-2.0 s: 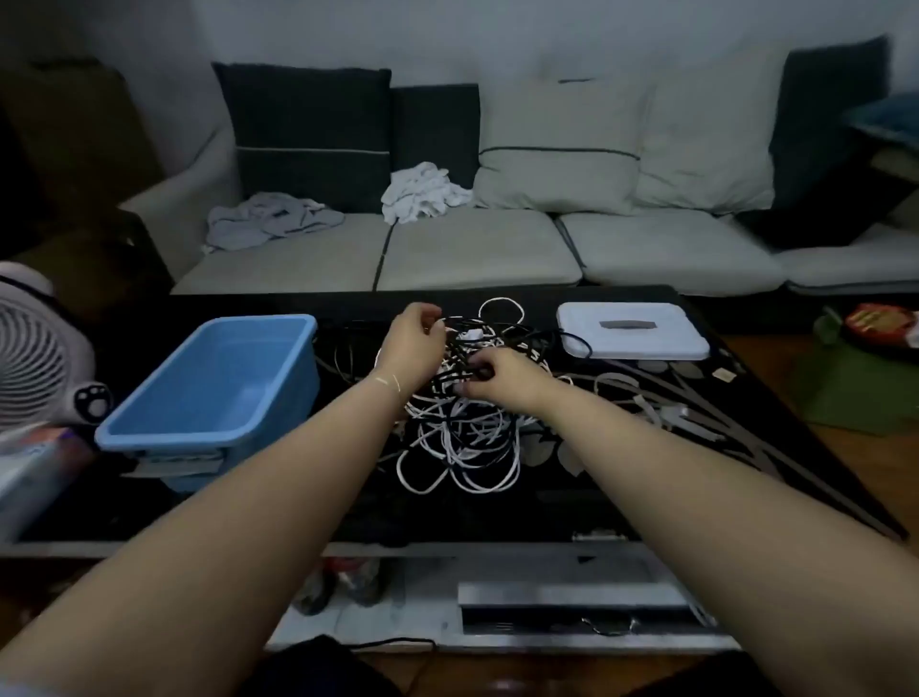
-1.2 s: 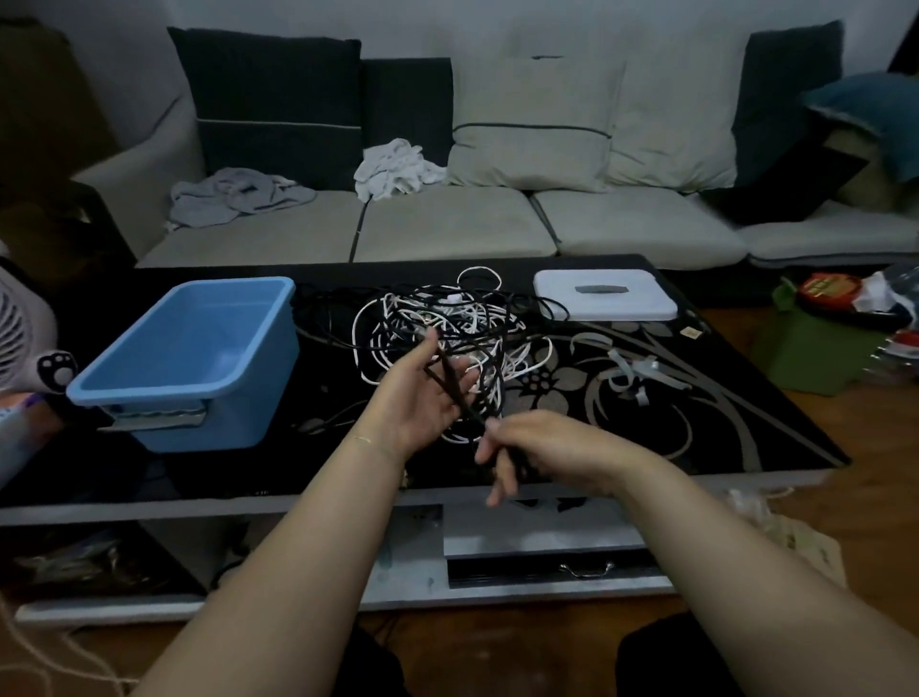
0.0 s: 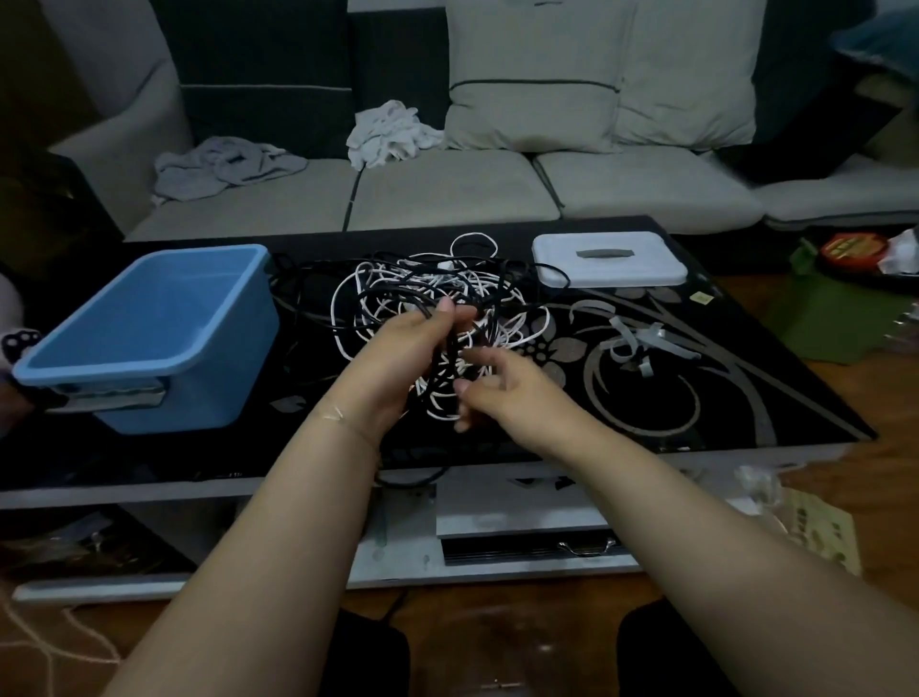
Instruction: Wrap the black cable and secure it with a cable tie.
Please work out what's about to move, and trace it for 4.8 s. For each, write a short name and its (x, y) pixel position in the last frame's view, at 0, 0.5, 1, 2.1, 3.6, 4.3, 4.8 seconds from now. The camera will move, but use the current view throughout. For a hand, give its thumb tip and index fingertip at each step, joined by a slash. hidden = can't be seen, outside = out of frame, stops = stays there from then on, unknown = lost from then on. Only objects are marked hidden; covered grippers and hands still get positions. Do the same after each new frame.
black cable: (451, 377) (448, 412) (521, 447) (469, 523) (573, 552) (527, 511) (490, 467)
left hand: (448, 299)/(476, 310) (427, 286)/(465, 304) (543, 461)/(514, 476) (519, 419)/(530, 452) (536, 407)/(556, 448) (442, 325)/(464, 326) (430, 314)/(458, 344)
right hand: (449, 381)/(454, 356) (503, 330)/(505, 376) (498, 345)/(479, 348) (550, 388)/(487, 432) (521, 393)/(528, 406) (497, 411)/(484, 428) (471, 454)/(458, 460)

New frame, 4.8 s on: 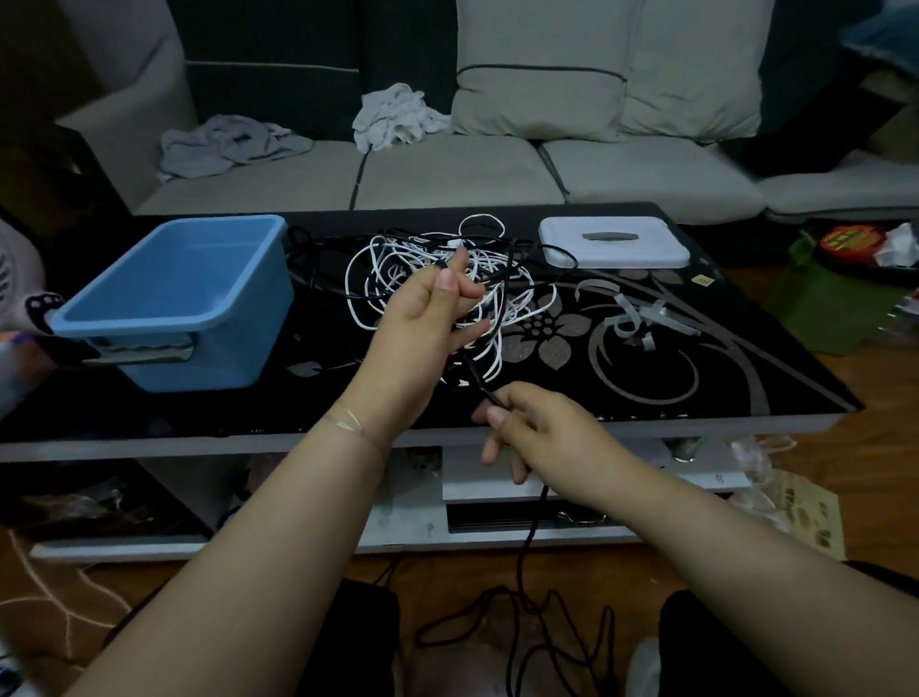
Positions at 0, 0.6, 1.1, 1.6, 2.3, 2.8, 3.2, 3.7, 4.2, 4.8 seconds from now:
black cable: (505, 417) (565, 462) (560, 433) (539, 461) (538, 424) (493, 394) (492, 401) (544, 411) (568, 417) (563, 423)
left hand: (452, 273)/(479, 300) (537, 352)/(531, 384) (530, 350)/(532, 405) (538, 365)/(553, 437) (517, 333)/(574, 370) (473, 289)/(491, 313) (478, 292)/(498, 311) (549, 361)/(550, 363) (555, 352)/(555, 408) (545, 321)/(596, 354)
right hand: (487, 407)/(474, 413) (510, 382)/(548, 367) (521, 379)/(527, 386) (509, 406)/(535, 402) (551, 337)/(549, 373) (507, 397)/(493, 394) (500, 437)/(476, 406) (519, 437)/(514, 433) (547, 386)/(559, 357) (569, 317)/(566, 353)

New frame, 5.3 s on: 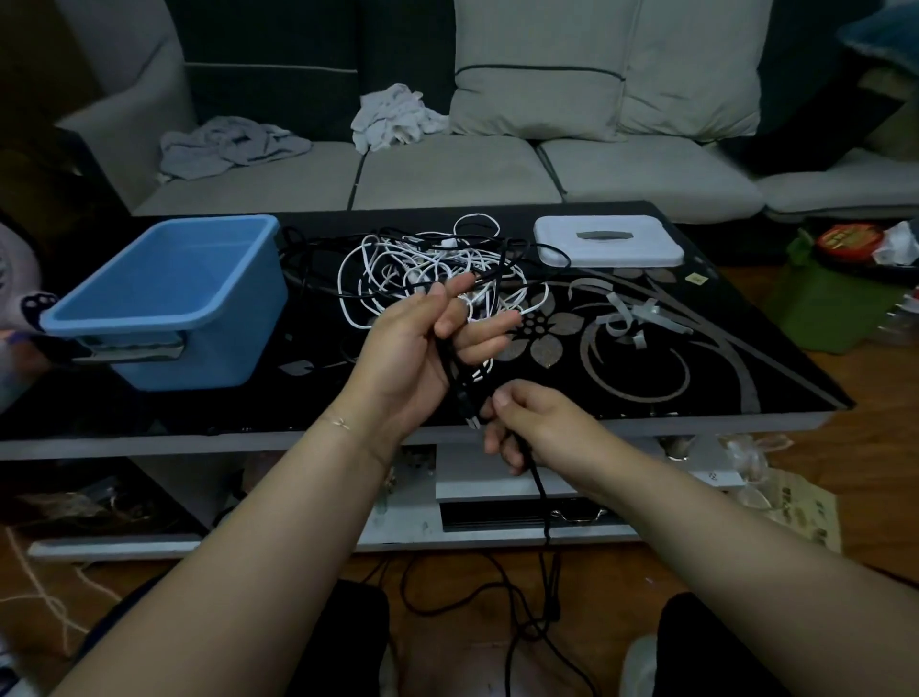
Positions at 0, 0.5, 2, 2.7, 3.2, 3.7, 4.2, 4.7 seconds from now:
black cable: (462, 388) (492, 404) (534, 415) (474, 375) (452, 380) (491, 359) (555, 410) (559, 400)
left hand: (449, 283)/(480, 277) (503, 318)/(498, 262) (542, 361)/(560, 399) (461, 280)/(510, 279) (444, 295)/(468, 320) (513, 328)/(501, 294) (543, 355)/(535, 412) (550, 334)/(563, 402)
right hand: (490, 391)/(481, 412) (482, 449)/(465, 423) (536, 332)/(540, 342) (498, 374)/(493, 416) (466, 427)/(454, 419) (487, 412)/(475, 411) (539, 363)/(522, 356) (557, 313)/(557, 356)

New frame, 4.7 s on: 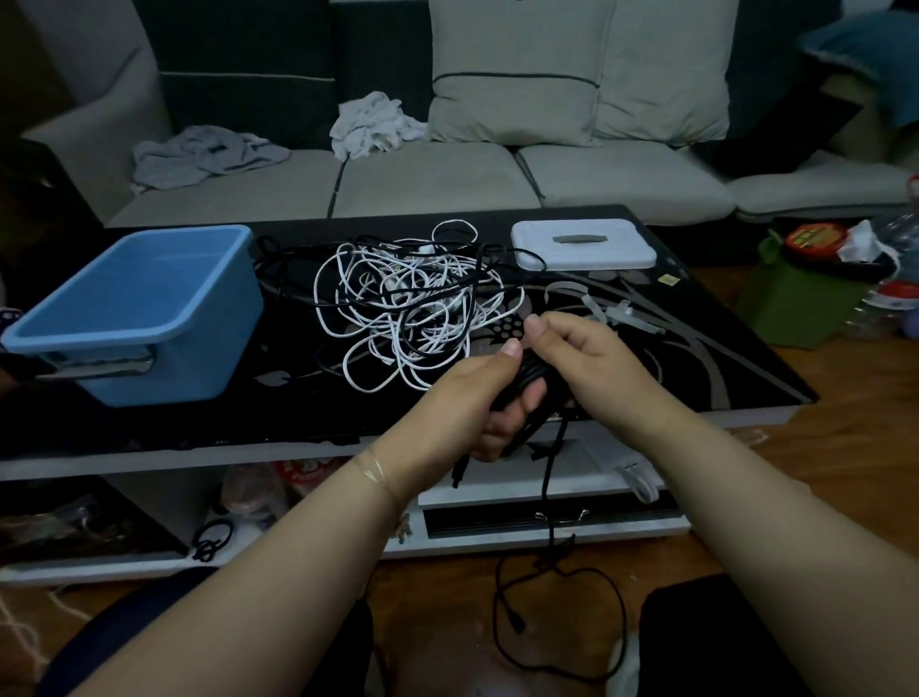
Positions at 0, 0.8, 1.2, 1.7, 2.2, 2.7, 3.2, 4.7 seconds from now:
black cable: (528, 402) (428, 358) (418, 369) (482, 370) (525, 425) (516, 423) (496, 429) (493, 384)
left hand: (519, 338)/(532, 405) (404, 275)/(451, 269) (391, 276)/(415, 273) (492, 335)/(487, 337) (556, 406)/(525, 398) (510, 336)/(516, 381) (510, 326)/(530, 377) (529, 392)/(496, 409)
right hand: (524, 317)/(526, 360) (458, 426)/(444, 368) (454, 418)/(433, 392) (479, 394)/(485, 387) (501, 383)/(513, 362) (519, 335)/(527, 358) (517, 319)/(506, 376) (502, 390)/(509, 381)

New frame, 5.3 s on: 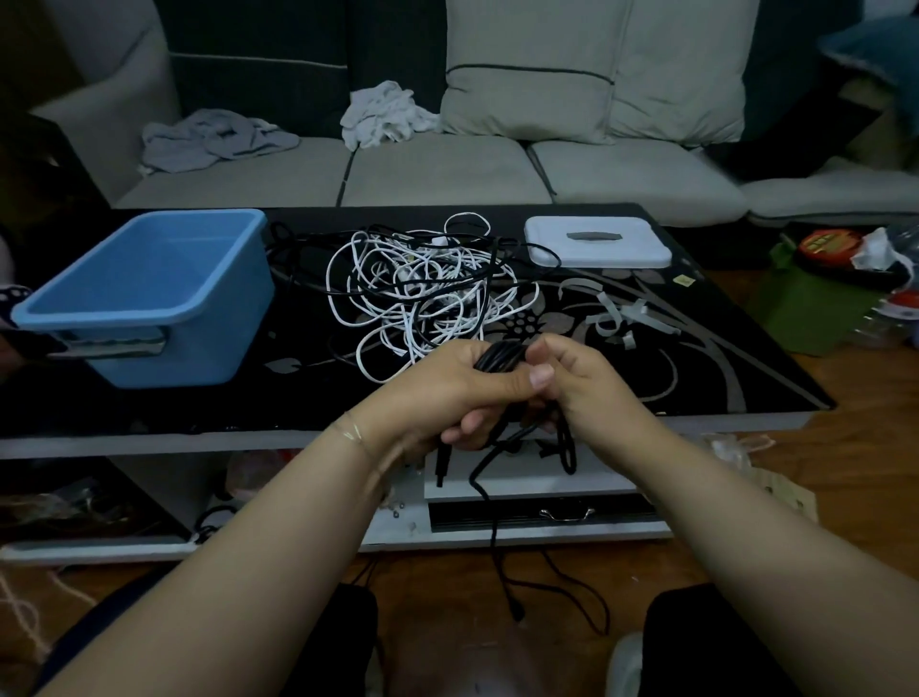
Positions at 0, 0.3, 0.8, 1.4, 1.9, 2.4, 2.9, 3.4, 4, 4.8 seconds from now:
black cable: (510, 400) (483, 384) (447, 372) (419, 358) (460, 338) (518, 385) (483, 352) (492, 351) (481, 347) (441, 316)
left hand: (547, 371)/(530, 410) (477, 299)/(514, 314) (441, 282)/(465, 274) (389, 280)/(415, 267) (482, 324)/(469, 317) (576, 396)/(518, 418) (493, 376)/(496, 372) (515, 350)/(526, 377) (474, 278)/(527, 294) (473, 296)/(459, 269)
right hand: (514, 346)/(529, 378) (493, 366)/(495, 356) (470, 435)/(457, 413) (469, 417)/(439, 403) (467, 423)/(482, 397) (508, 400)/(514, 370) (557, 320)/(575, 364) (521, 336)/(525, 351) (506, 332)/(494, 352) (448, 405)/(451, 405)

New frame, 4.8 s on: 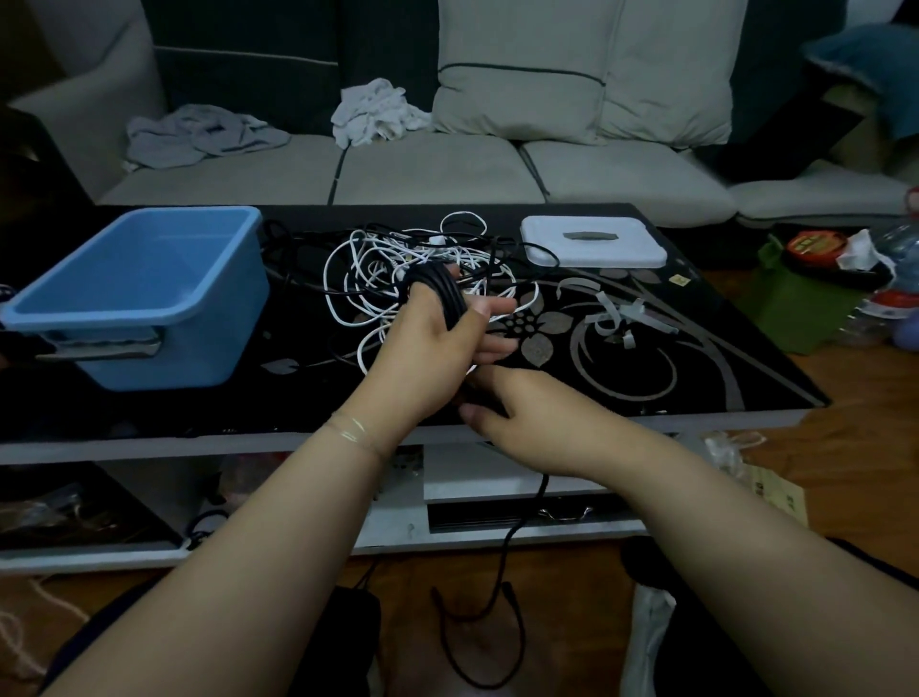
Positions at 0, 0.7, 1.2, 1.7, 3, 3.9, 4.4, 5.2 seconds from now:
black cable: (448, 316) (488, 340) (495, 337) (493, 322) (488, 349) (497, 356) (495, 378) (442, 344)
left hand: (481, 295)/(466, 268) (545, 313)/(518, 394) (553, 325)/(516, 361) (505, 270)/(557, 315) (527, 288)/(511, 351) (546, 360)/(549, 374) (510, 307)/(550, 319) (478, 294)/(482, 273)
right hand: (455, 406)/(458, 406) (491, 358)/(500, 359) (512, 304)/(517, 309) (526, 279)/(521, 300) (464, 394)/(482, 363) (536, 307)/(530, 340) (517, 306)/(497, 339) (476, 414)/(467, 392)

